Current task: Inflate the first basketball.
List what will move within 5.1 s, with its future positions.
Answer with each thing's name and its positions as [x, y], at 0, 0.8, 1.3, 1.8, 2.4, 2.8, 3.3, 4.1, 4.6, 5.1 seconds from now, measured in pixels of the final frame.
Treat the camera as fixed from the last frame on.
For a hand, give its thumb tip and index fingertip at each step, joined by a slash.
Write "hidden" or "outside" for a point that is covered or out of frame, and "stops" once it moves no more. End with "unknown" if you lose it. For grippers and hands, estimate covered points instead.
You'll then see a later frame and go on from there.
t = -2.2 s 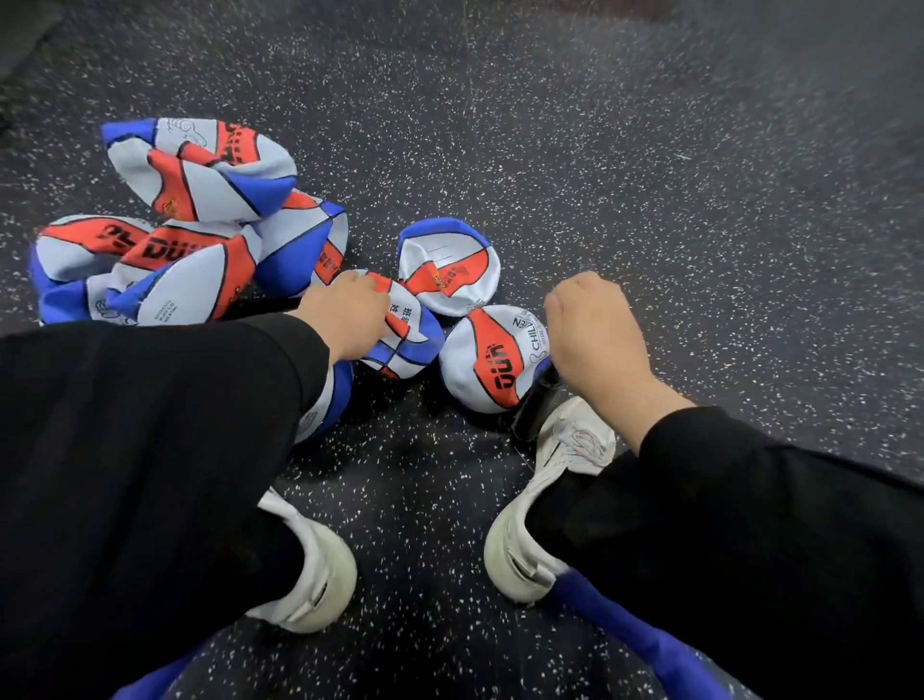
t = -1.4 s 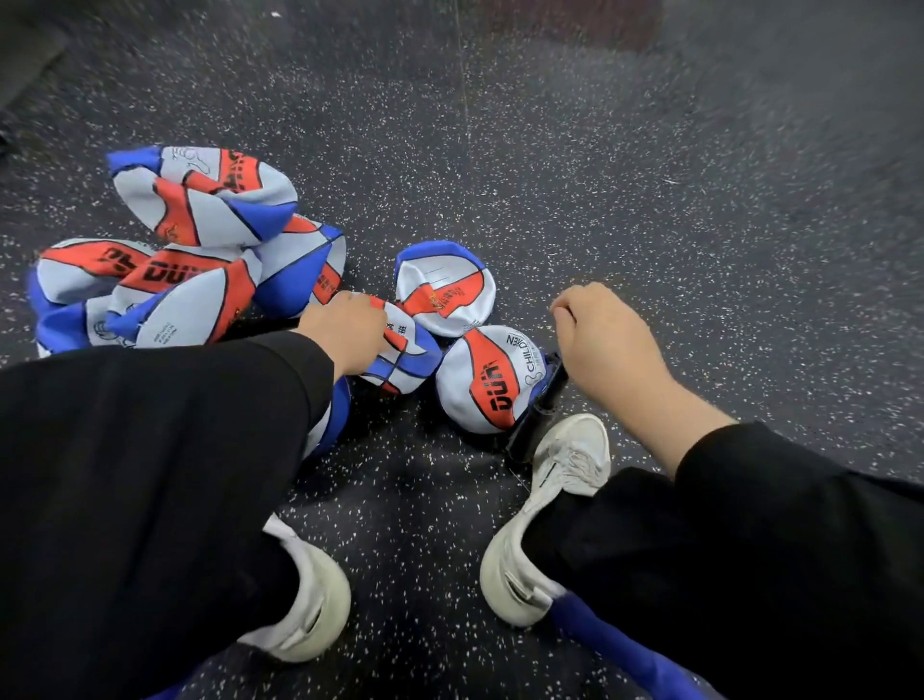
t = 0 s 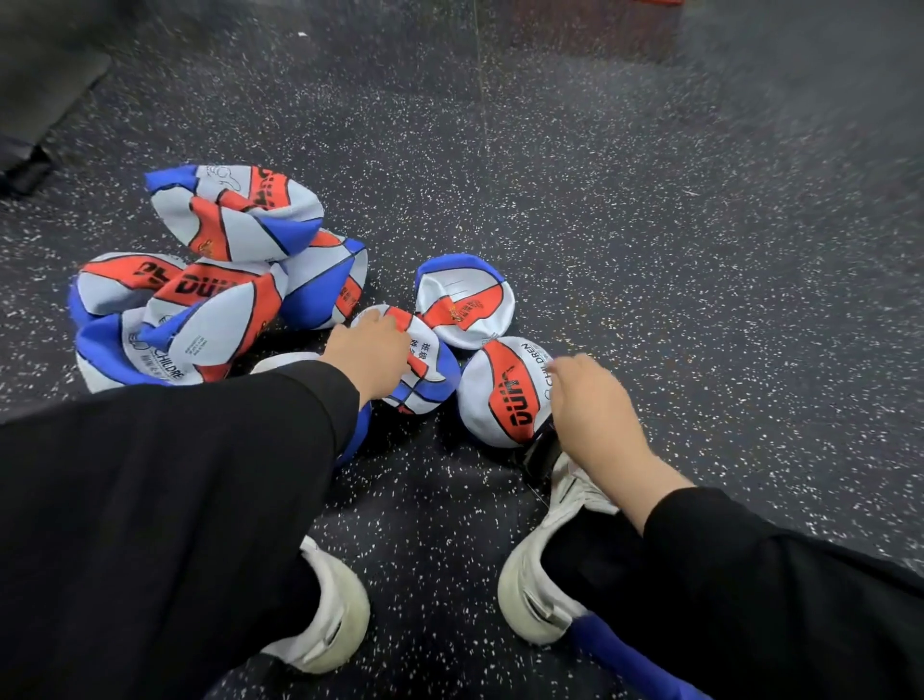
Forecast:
black air pump with hose: [544, 447] [545, 446] [546, 455] [553, 439] [557, 429] [559, 423] [536, 464] [528, 467] [550, 442] [533, 467]
right hand: [565, 381]/[549, 367] [576, 388]/[558, 373] [579, 381]/[569, 385] [581, 350]/[568, 347] [552, 436]/[541, 430] [595, 313]/[575, 314] [555, 419]/[552, 420] [549, 432]/[541, 430] [586, 343]/[569, 350] [549, 420]/[538, 414]

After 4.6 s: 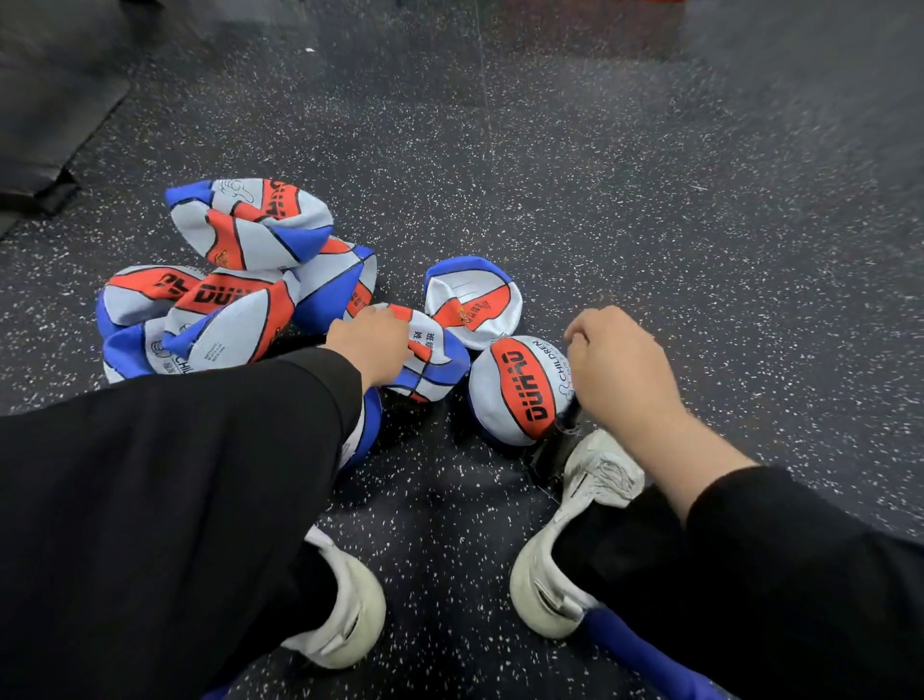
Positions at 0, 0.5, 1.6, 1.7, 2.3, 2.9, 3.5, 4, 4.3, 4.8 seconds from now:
black air pump with hose: [557, 437] [542, 464] [562, 422] [556, 438] [551, 447] [539, 466] [543, 461] [558, 434] [545, 461] [553, 443]
right hand: [591, 338]/[575, 346] [557, 417]/[547, 411] [592, 315]/[572, 310] [582, 335]/[569, 340] [576, 370]/[561, 366] [561, 433]/[555, 431] [570, 393]/[564, 394] [591, 337]/[574, 335] [572, 390]/[569, 395] [585, 339]/[570, 340]

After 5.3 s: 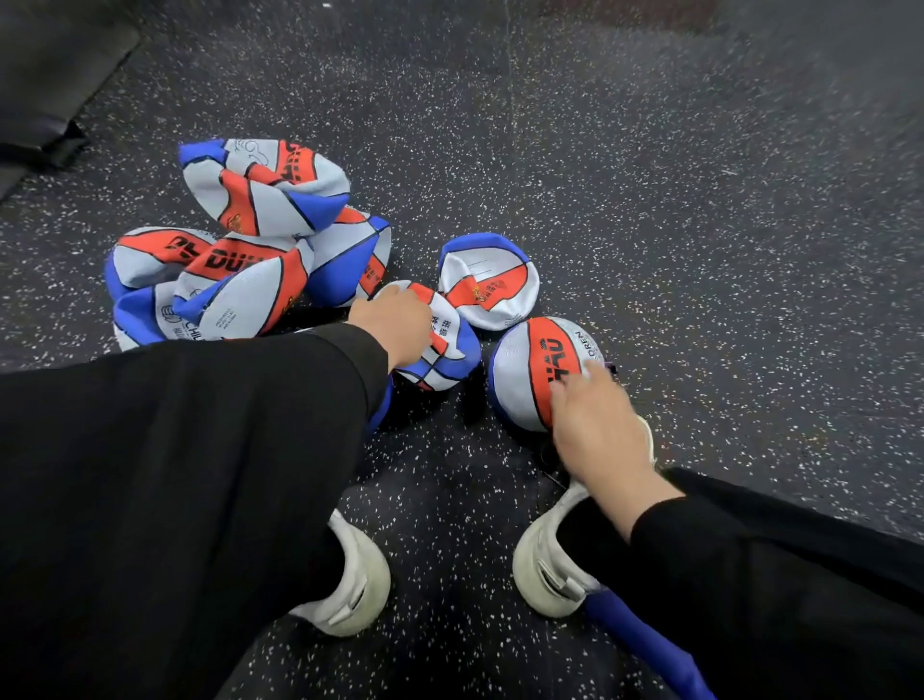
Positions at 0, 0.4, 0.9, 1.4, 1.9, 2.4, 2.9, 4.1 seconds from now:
black air pump with hose: [552, 458] [574, 431] [557, 455] [585, 406] [544, 451] [574, 426] [562, 452] [587, 411]
left hand: [414, 331]/[411, 334] [415, 333]/[412, 332] [435, 330]/[417, 330] [438, 336]/[422, 324] [435, 332]/[423, 318] [438, 336]/[423, 319] [439, 345]/[426, 315] [451, 324]/[437, 316]
right hand: [567, 395]/[568, 415] [587, 331]/[602, 361] [582, 384]/[587, 401] [606, 292]/[616, 320] [562, 414]/[555, 420] [606, 325]/[601, 336] [584, 395]/[574, 391] [618, 309]/[601, 312]

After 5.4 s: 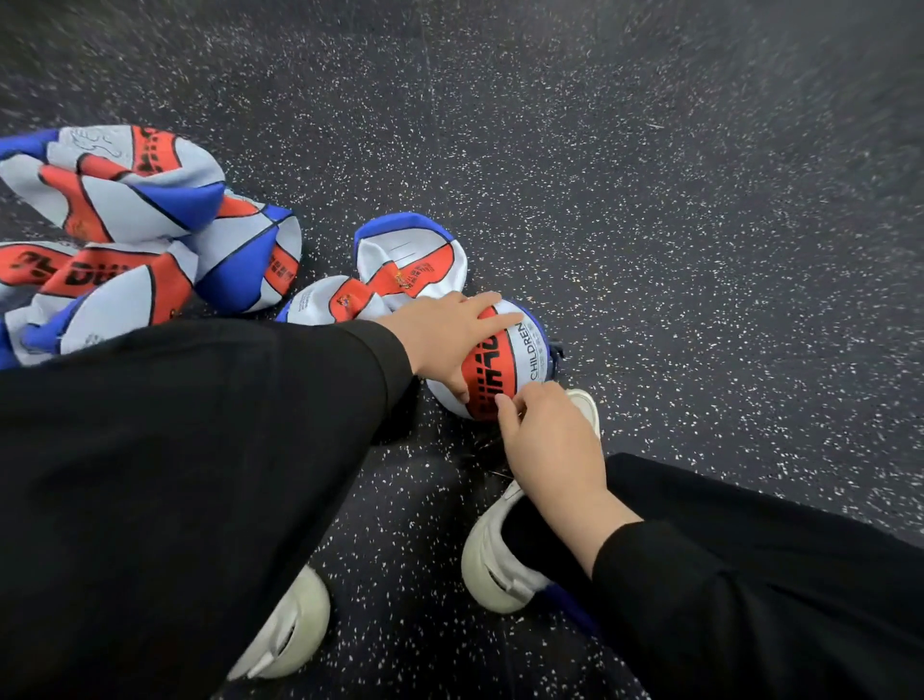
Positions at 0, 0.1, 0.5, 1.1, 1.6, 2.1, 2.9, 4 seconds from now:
round red, white and blue basketball: [488, 359] [485, 347] [482, 349] [474, 356] [457, 340] stops
black air pump with hose: hidden hidden hidden [494, 457] [513, 419] [486, 454] [489, 460] [489, 444]
left hand: [468, 398]/[515, 311] [480, 388]/[493, 295] [471, 372]/[488, 298] [455, 350]/[484, 304] [374, 247]/[384, 235] [317, 312]/[335, 298] [341, 391]/[353, 359] [335, 386]/[335, 358]
right hand: [501, 395]/[517, 419] [506, 385]/[520, 422] [488, 379]/[513, 408] [476, 398]/[510, 408] [514, 299]/[556, 341] [482, 395]/[497, 423] [481, 386]/[502, 417] [493, 394]/[495, 391]

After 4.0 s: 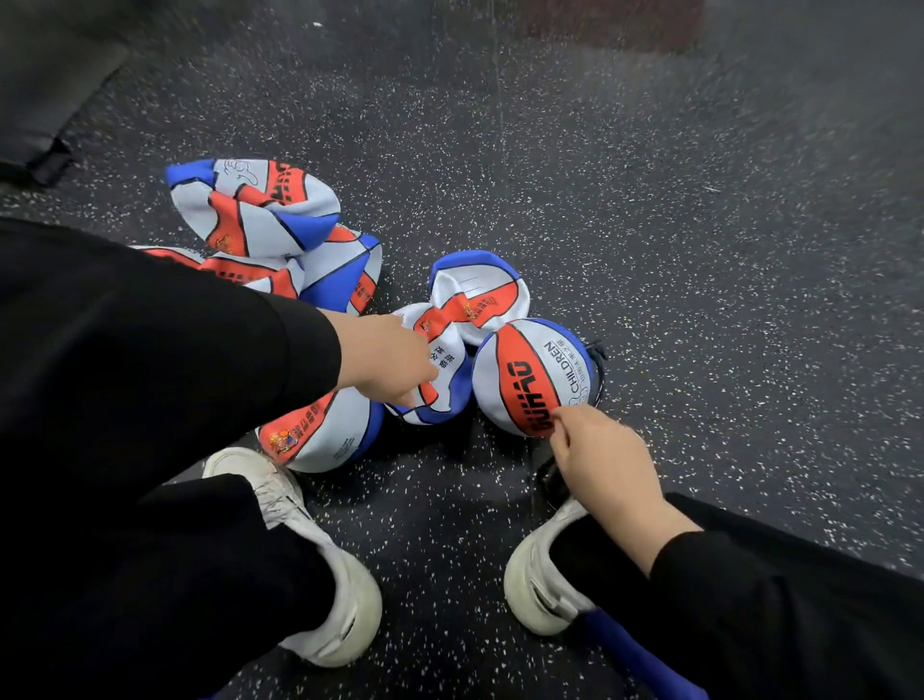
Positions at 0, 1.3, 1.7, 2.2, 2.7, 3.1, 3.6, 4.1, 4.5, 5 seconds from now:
round red, white and blue basketball: [534, 377] [534, 377] [534, 377] [534, 377] [534, 377] [534, 377] [534, 377] [534, 377] [556, 363] [540, 367]
black air pump with hose: [550, 471] [553, 476] [567, 460] [544, 477] [585, 445] [569, 461] [552, 478] [572, 471] [583, 462] [587, 462]
left hand: [414, 401]/[412, 375] [412, 403]/[416, 379] [412, 404]/[415, 378] [409, 401]/[410, 378] [416, 402]/[421, 379] [414, 405]/[419, 382] [416, 406]/[424, 383] [485, 378]/[465, 360] [603, 337]/[598, 290] [548, 389]/[561, 312]
right hand: [559, 424]/[558, 422] [576, 424]/[574, 434] [590, 377]/[584, 376] [567, 450]/[560, 454] [623, 342]/[612, 345] [561, 437]/[562, 445] [564, 430]/[563, 435] [583, 374]/[586, 396] [648, 354]/[656, 342] [596, 365]/[596, 350]

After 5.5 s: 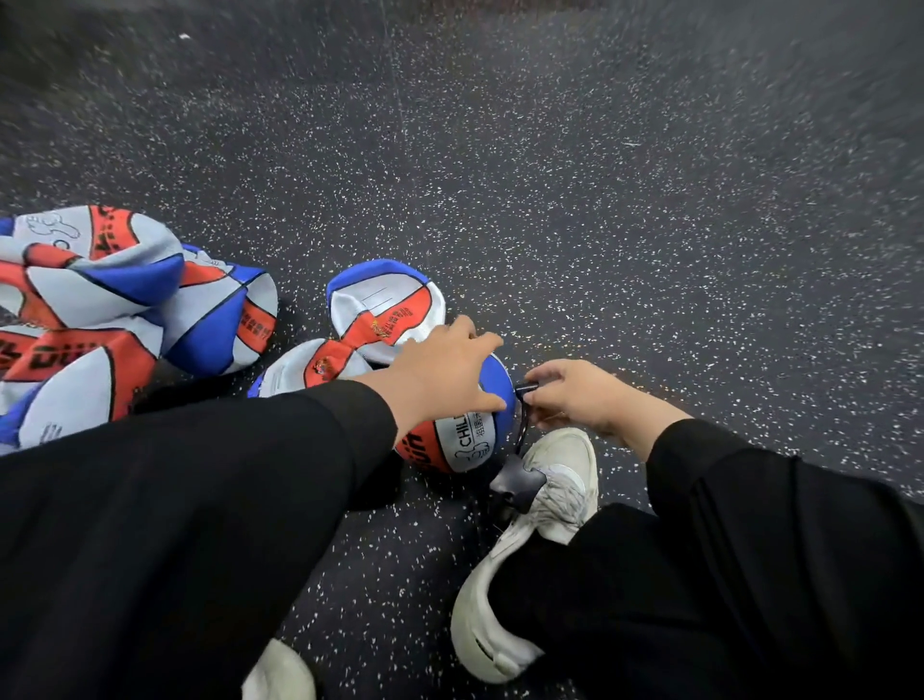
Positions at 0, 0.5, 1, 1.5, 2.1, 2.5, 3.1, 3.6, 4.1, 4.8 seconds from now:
round red, white and blue basketball: [452, 407] [444, 398] [440, 401] [440, 397] [439, 399] [441, 401] [442, 387] [452, 386] stops
black air pump with hose: [514, 488] [517, 487] [516, 486] [515, 483] [514, 484] [519, 488] [521, 478] [507, 485] [498, 494] [493, 500]
left hand: [501, 403]/[493, 347] [501, 411]/[491, 372] [496, 431]/[493, 366] [483, 406]/[484, 340] [490, 422]/[510, 363] [491, 431]/[503, 368] [497, 384]/[483, 331] [500, 318]/[508, 320] [450, 339]/[451, 357] [449, 361]/[444, 378]
right hand: [528, 401]/[525, 387] [541, 397]/[525, 400] [522, 386]/[530, 400] [514, 379]/[525, 391] [504, 381]/[505, 394] [510, 382]/[522, 392] [544, 338]/[539, 356] [507, 324]/[500, 347] [506, 333]/[488, 352] [486, 333]/[482, 355]

